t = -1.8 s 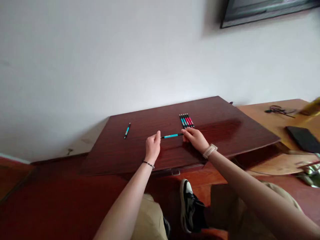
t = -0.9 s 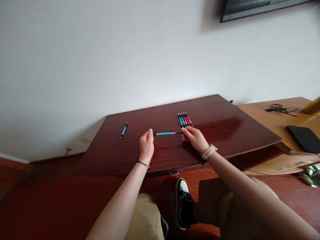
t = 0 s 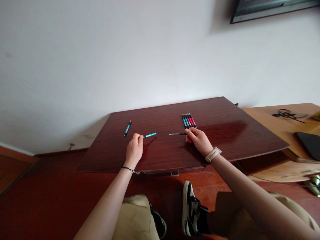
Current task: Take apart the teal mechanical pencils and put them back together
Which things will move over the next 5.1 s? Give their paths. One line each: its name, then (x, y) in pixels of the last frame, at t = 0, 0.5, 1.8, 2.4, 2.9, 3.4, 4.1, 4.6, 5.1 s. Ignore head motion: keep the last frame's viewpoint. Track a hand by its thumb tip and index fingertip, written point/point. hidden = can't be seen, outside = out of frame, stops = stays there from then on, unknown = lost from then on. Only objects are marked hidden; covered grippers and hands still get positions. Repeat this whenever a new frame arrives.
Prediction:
thin white refill tube: (176, 134) (176, 134) (175, 137) (171, 132) (168, 131) (173, 129) (175, 128) (176, 131) (167, 132)
black pencil grip section: (182, 134) (182, 134) (177, 139) (183, 131) (182, 132) (181, 133) hidden hidden (178, 136)
tiny metal spring: hidden hidden hidden hidden hidden hidden (179, 128) (179, 130) (175, 135)
left hand: (141, 137)/(141, 141) (146, 143)/(145, 145) (171, 140)/(172, 142) (163, 137)/(165, 140) (162, 136)/(163, 139) (167, 136)/(169, 139) (169, 136)/(170, 138) (171, 137)/(172, 140) (163, 137)/(164, 141)
right hand: (186, 130)/(188, 139) (186, 130)/(188, 139) (179, 138)/(179, 138) (186, 130)/(186, 131) (185, 132)/(185, 132) (183, 131)/(182, 131) (177, 131)/(178, 132) (180, 129)/(180, 131) (176, 137)/(177, 137)

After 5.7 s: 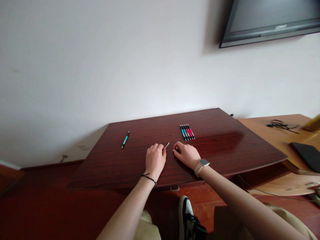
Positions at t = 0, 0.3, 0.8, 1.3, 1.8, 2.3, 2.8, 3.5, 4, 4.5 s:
black pencil grip section: (177, 149) hidden hidden hidden hidden (183, 142) (177, 146) (175, 147) (172, 146) (171, 146)
left hand: (163, 150)/(164, 152) (171, 153)/(173, 146) (171, 153)/(173, 149) (171, 153)/(170, 150) (172, 152)/(173, 149) (165, 148)/(167, 141) (174, 150)/(174, 150) (170, 146)/(170, 154) (166, 142)/(165, 156) (167, 143)/(166, 156)
right hand: (175, 150)/(175, 150) (175, 150)/(176, 150) (175, 149)/(175, 147) (176, 149)/(175, 149) (176, 149)/(174, 149) (183, 138)/(182, 139) (182, 140)/(173, 143) (179, 143)/(185, 153) (177, 146)/(174, 147) (177, 147)/(177, 146)

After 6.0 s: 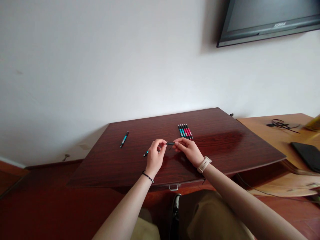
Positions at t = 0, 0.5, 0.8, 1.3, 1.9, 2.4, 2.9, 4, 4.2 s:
teal pencil barrel: (146, 153) (146, 153) (146, 153) (146, 153) (146, 153) (146, 153) (153, 148) (160, 145) (168, 148)
black pencil grip section: (170, 143) (171, 143) (169, 141) (174, 146) (178, 147) (177, 148) stops
small metal pencil tip: (174, 143) (175, 143) (178, 140) (179, 142) (183, 147) (183, 146) (184, 147) (184, 147) hidden
left hand: (165, 145)/(166, 144) (165, 143)/(166, 145) (164, 143)/(164, 144) (172, 149)/(175, 150) (174, 153)/(178, 153) (173, 152)/(177, 153) (156, 145)/(159, 145) (156, 148)/(155, 147) (164, 150)/(164, 150)
right hand: (175, 143)/(175, 143) (176, 143)/(175, 143) (178, 142)/(177, 141) (182, 145)/(180, 143) (185, 147)/(183, 148) (185, 148)/(183, 147) (190, 144)/(190, 137) (188, 144)/(185, 139) (182, 151)/(179, 142)

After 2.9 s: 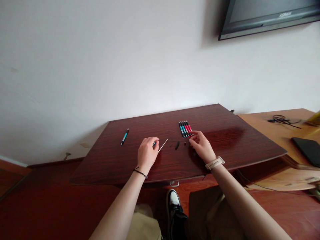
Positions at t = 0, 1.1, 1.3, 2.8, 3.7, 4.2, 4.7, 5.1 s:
teal pencil barrel: (154, 144) (161, 141) (169, 144) (182, 146) (185, 143) (181, 143) stops
left hand: (157, 142)/(159, 142) (156, 145)/(156, 144) (164, 147)/(164, 147) (174, 152)/(176, 151) (177, 149)/(179, 148) (172, 145)/(172, 146) (169, 143)/(168, 153) (169, 143)/(169, 148)
right hand: (190, 140)/(190, 134) (188, 141)/(186, 136) (183, 147)/(180, 138) (186, 145)/(184, 142) (190, 144)/(192, 139) (188, 143)/(188, 141) (186, 146)/(183, 144) (185, 146)/(183, 143)

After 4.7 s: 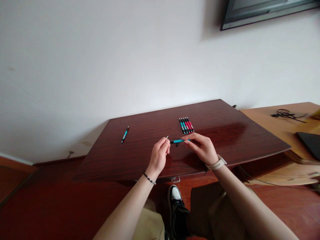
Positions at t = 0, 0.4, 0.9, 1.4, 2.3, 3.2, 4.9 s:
small pencil push-button cap: (169, 142) (169, 142) (169, 142) (168, 143) (165, 143) (157, 143) (157, 141)
left hand: (169, 140)/(168, 150) (169, 140)/(169, 145) (169, 141)/(169, 148) (169, 138)/(165, 150) (165, 137)/(161, 151) (155, 143)/(157, 142) unknown

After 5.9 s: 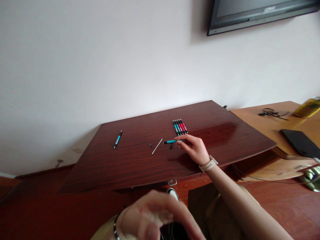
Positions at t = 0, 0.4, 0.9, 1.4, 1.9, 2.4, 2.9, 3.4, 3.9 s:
teal pencil barrel: (171, 141) (179, 134) (194, 126) (169, 150) (145, 146) (136, 146) stops
left hand: (160, 224)/(179, 221) (162, 155)/(165, 155) (168, 155)/(171, 156) (166, 151)/(166, 150) (146, 146)/(147, 147) (136, 147)/(135, 148) (138, 148)/(136, 144) (176, 155)/(176, 155) (178, 159)/(179, 161)
right hand: (178, 143)/(176, 141) (187, 134)/(184, 134) (197, 127)/(199, 134) (175, 147)/(174, 149) (174, 149)/(173, 149) (173, 152)/(172, 153) (172, 156)/(171, 153) (174, 160)/(168, 143) (176, 162)/(166, 142)

